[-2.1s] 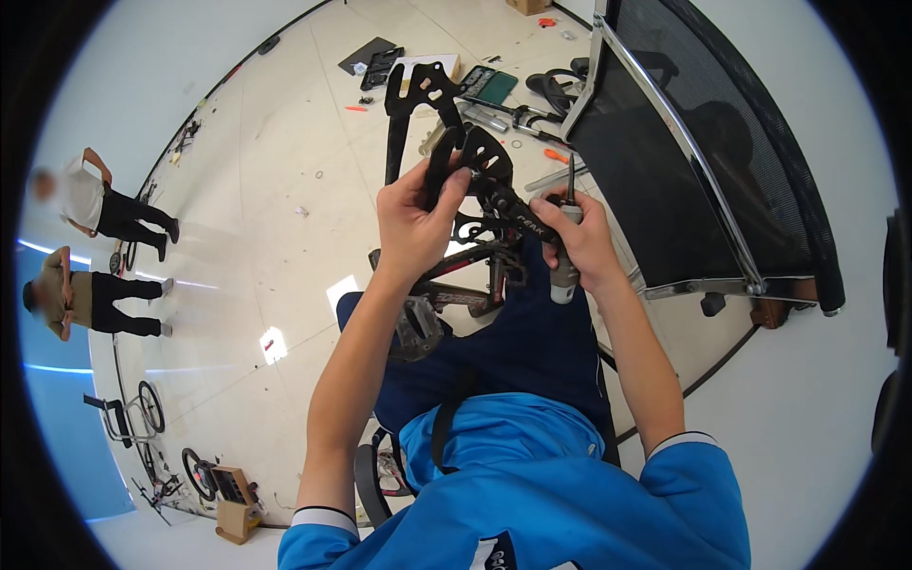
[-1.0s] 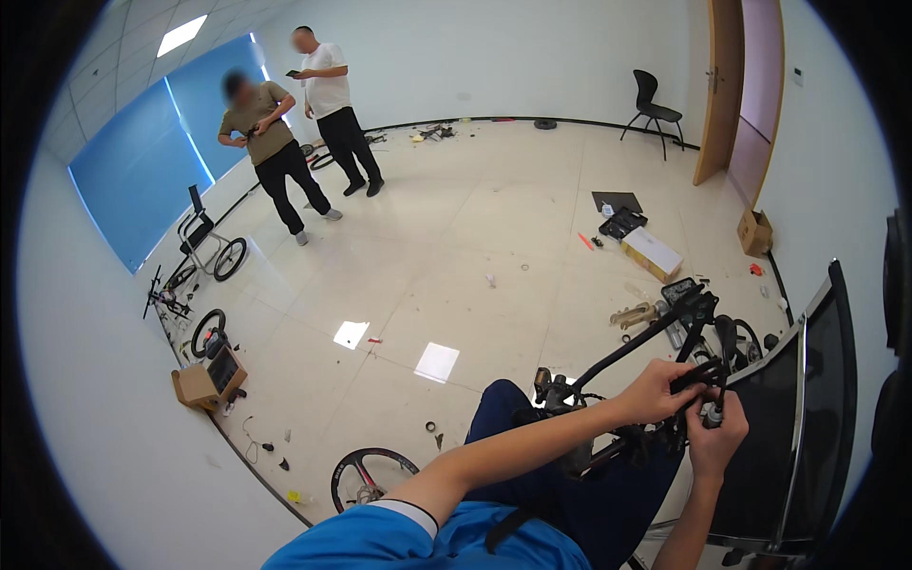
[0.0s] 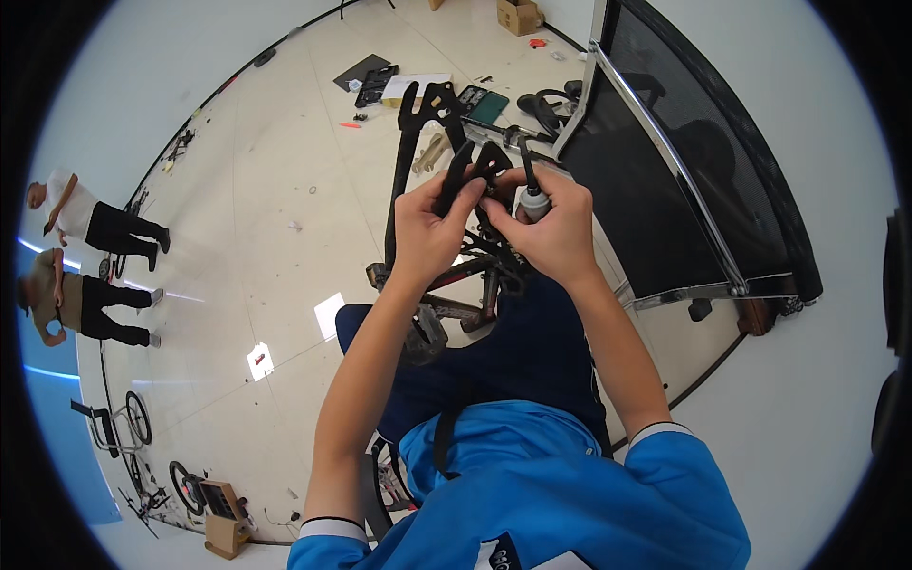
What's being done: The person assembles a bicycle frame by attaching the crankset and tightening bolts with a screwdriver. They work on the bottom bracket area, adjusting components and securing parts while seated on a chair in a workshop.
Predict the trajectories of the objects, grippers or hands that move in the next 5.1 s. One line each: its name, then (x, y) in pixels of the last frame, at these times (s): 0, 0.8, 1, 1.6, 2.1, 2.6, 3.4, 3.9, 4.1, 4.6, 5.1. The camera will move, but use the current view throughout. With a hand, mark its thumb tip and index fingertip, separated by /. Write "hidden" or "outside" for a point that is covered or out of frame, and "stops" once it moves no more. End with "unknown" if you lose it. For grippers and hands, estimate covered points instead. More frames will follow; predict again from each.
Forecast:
black bicycle frame with crankset and pedals: (453, 245) (450, 243) (450, 244) (448, 241) (441, 237) (414, 250) (414, 251) (430, 252) (444, 248) (445, 245) (439, 239)
gray-handled screwdriver: (534, 202) (525, 206) (519, 210) (524, 204) (515, 201) (560, 217) (534, 248) (514, 238) (523, 233) (524, 233) (539, 234)
black rear derailleur: (499, 221) (488, 224) (487, 225) (486, 223) (476, 217) (503, 214) (505, 220) (490, 223) (490, 227) (489, 237) (502, 234)
left hand: (477, 185)/(476, 171) (472, 181)/(469, 169) (471, 181)/(469, 169) (469, 181)/(467, 165) (466, 175)/(465, 163) (488, 183)/(486, 173) (492, 188)/(487, 178) (487, 191)/(481, 183) (468, 188)/(474, 185) (445, 184)/(449, 165) (447, 187)/(452, 174)
right hand: (500, 205)/(506, 187) (494, 196)/(500, 178) (493, 197)/(495, 181) (493, 193)/(500, 176) (492, 193)/(496, 176) (535, 200)/(538, 196) (513, 194)/(509, 184) (495, 196)/(502, 196) (494, 202)/(504, 207) (493, 204)/(504, 209) (519, 199)/(525, 199)

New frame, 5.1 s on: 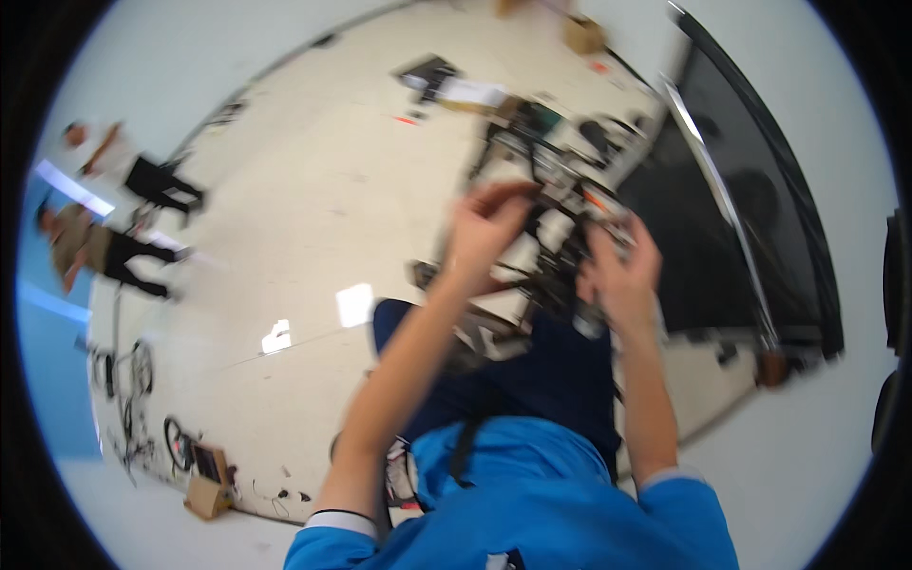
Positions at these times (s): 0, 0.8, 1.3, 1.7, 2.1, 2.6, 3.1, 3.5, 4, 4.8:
black bicycle frame with crankset and pedals: (506, 249) (506, 252) (508, 269) stops
gray-handled screwdriver: (606, 264) (597, 277) (590, 288) (569, 278) (542, 285) (524, 271) (522, 277) (518, 273) (517, 261) (520, 261)
black rear derailleur: (570, 256) (572, 264) (560, 278) (537, 280) (515, 281) (506, 279) stops
right hand: (594, 226)/(598, 227) (589, 248)/(592, 245) (578, 251)/(585, 258) (553, 252)/(562, 257) (527, 266)/(537, 271) (505, 242)/(514, 245) (497, 239)/(504, 241) (477, 246)/(479, 240) (475, 239)/(480, 240) (473, 233)/(477, 234)

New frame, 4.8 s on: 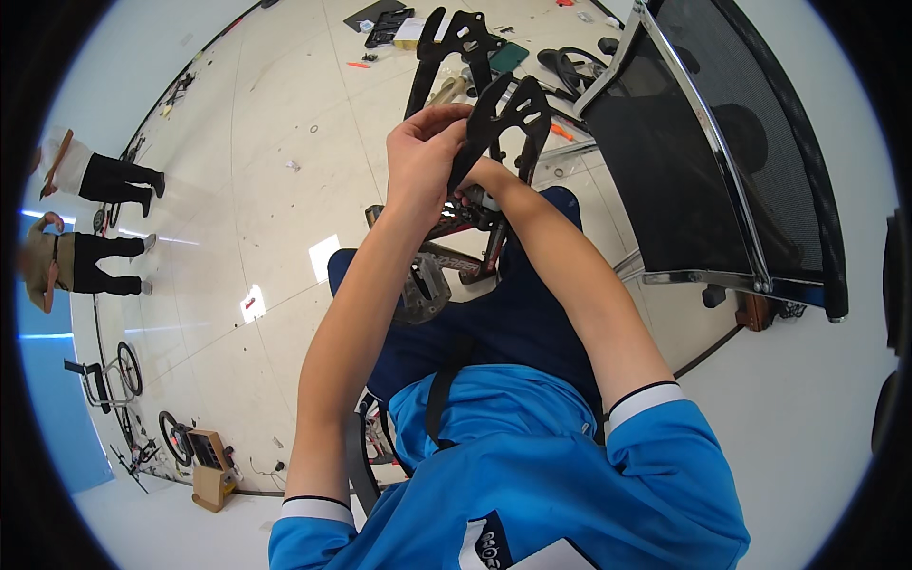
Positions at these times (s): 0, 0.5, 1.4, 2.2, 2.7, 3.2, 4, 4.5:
gray-handled screwdriver: (479, 195) (479, 194) (608, 166) (578, 151) (580, 151) (572, 152) (571, 161) (562, 156)
small silver bolt: hidden hidden (554, 132) (520, 118) (519, 118) (517, 113) (519, 112) (509, 109)
left hand: (469, 121)/(469, 112) (467, 119)/(467, 111) (472, 123)/(469, 115) (473, 117)/(466, 105) (494, 102)/(486, 91) (492, 98)/(485, 89) (471, 104)/(473, 86) (457, 101)/(465, 84)
right hand: (424, 170)/(430, 171) (421, 172)/(426, 173) (553, 147)/(564, 139) (525, 125)/(532, 123) (526, 127)/(529, 121) (523, 124)/(526, 119) (528, 126)/(531, 122) (519, 121)/(523, 117)

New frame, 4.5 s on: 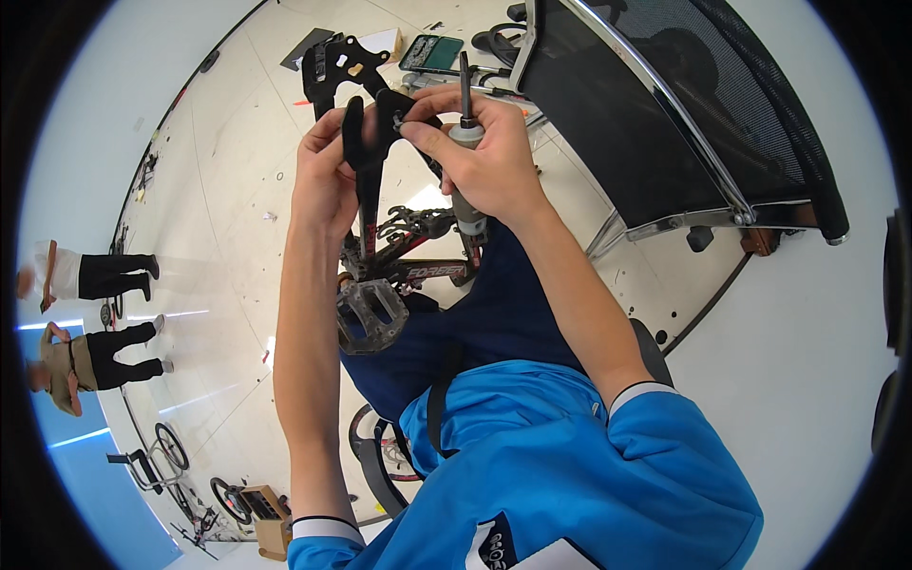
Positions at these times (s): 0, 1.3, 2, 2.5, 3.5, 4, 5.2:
gray-handled screwdriver: (467, 148) (476, 149) (476, 151) (527, 196) hidden hidden (567, 181)
black rear derailleur: (415, 224) (415, 224) (415, 224) (415, 224) (415, 224) (412, 229) (486, 80)
left hand: (357, 129)/(361, 109) (397, 132)/(377, 111) (391, 133)/(368, 106) (376, 117)/(386, 113) (394, 128)/(386, 114) (395, 128)/(389, 119) (391, 137)/(387, 128)
right hand: (409, 131)/(416, 124) (418, 126)/(421, 121) (423, 126)/(425, 120) (509, 143)/(507, 143) (435, 256)/(439, 199) (435, 244)/(438, 215) (557, 115)/(564, 143)

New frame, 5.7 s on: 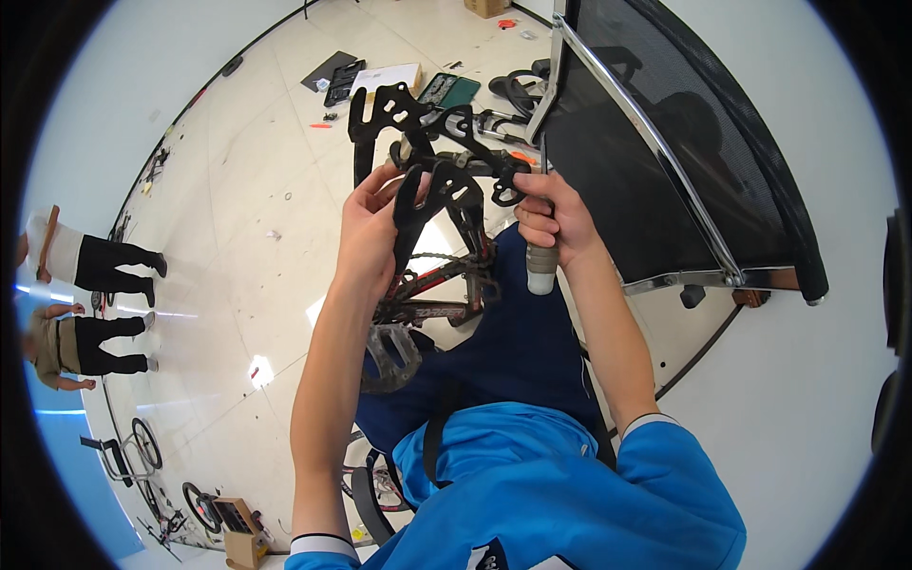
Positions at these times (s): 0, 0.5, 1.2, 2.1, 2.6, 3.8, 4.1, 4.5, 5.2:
black bicycle frame with crankset and pedals: (426, 261) (428, 260) (411, 257) (430, 258) (446, 251) (420, 259) (422, 257) (420, 258) (414, 257)
gray-handled screwdriver: (543, 225) (522, 212) (519, 236) (555, 219) (563, 213) (537, 230) (537, 228) (535, 230) (529, 228)
black rear derailleur: (467, 151) (419, 136) (302, 165) (264, 331) (228, 337) (194, 365) (187, 371) (188, 368) (260, 283)
left hand: (418, 180)/(414, 170) (381, 175)/(387, 177) (290, 200)/(302, 196) (269, 336)/(272, 338) (236, 358)/(240, 352) (224, 384)/(219, 383) (259, 383)/(252, 377) (201, 374)/(197, 367) (257, 229)/(280, 217)
right hand: (519, 177)/(542, 195) (492, 166)/(488, 177) (494, 201)/(501, 215) (551, 170)/(533, 176) (571, 165)/(542, 161) (533, 182)/(523, 200) (535, 180)/(525, 198) (530, 180)/(521, 198) (515, 191)/(507, 205)

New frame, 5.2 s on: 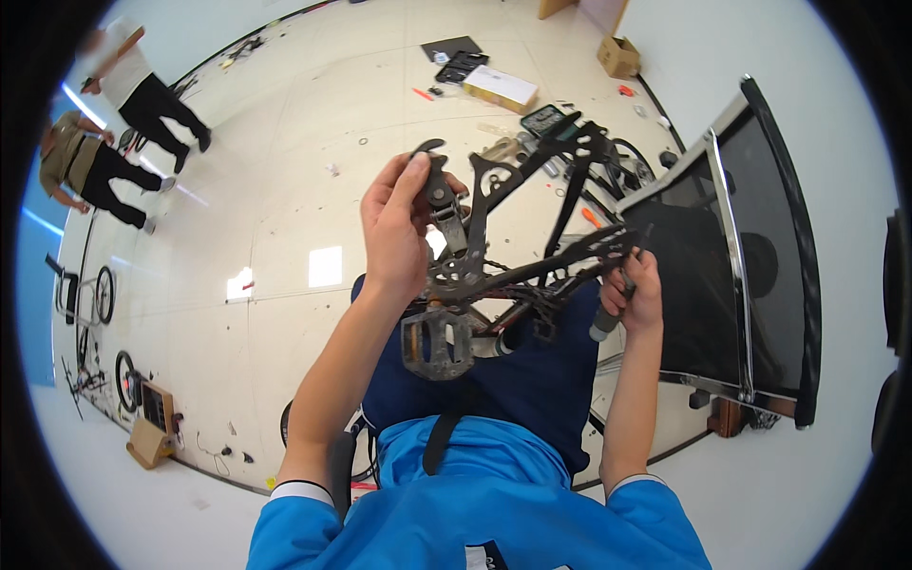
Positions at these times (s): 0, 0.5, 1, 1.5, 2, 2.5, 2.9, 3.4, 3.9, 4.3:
black bicycle frame with crankset and pedals: (513, 264) (522, 268) (536, 264) (534, 266) (529, 261) (535, 266) (530, 261) (538, 264) stops
gray-handled screwdriver: (623, 289) (620, 287) (641, 297) (622, 298) (629, 327) (568, 351) (561, 337) (592, 339) (590, 343) (603, 342)
black rear derailleur: (453, 217) (537, 289) (544, 283) (545, 283) (540, 288) (545, 293) (545, 294) (563, 300) (554, 298) (553, 305)
left hand: (416, 158)/(439, 161) (538, 223)/(560, 228) (536, 230)/(538, 228) (539, 230)/(541, 225) (533, 216)/(533, 215) (542, 219)/(544, 210) (532, 219)/(538, 202) (553, 278)/(545, 200) (550, 268)/(542, 197) (551, 258)/(539, 201)
right hand: (629, 254)/(612, 261) (618, 253)/(612, 266) (626, 256)/(619, 261) (591, 269)/(590, 280) (608, 295)/(611, 313) (547, 324)/(540, 311) (522, 338)/(525, 320) (549, 322)/(573, 312) (547, 329)/(574, 323) (552, 344)/(577, 327)

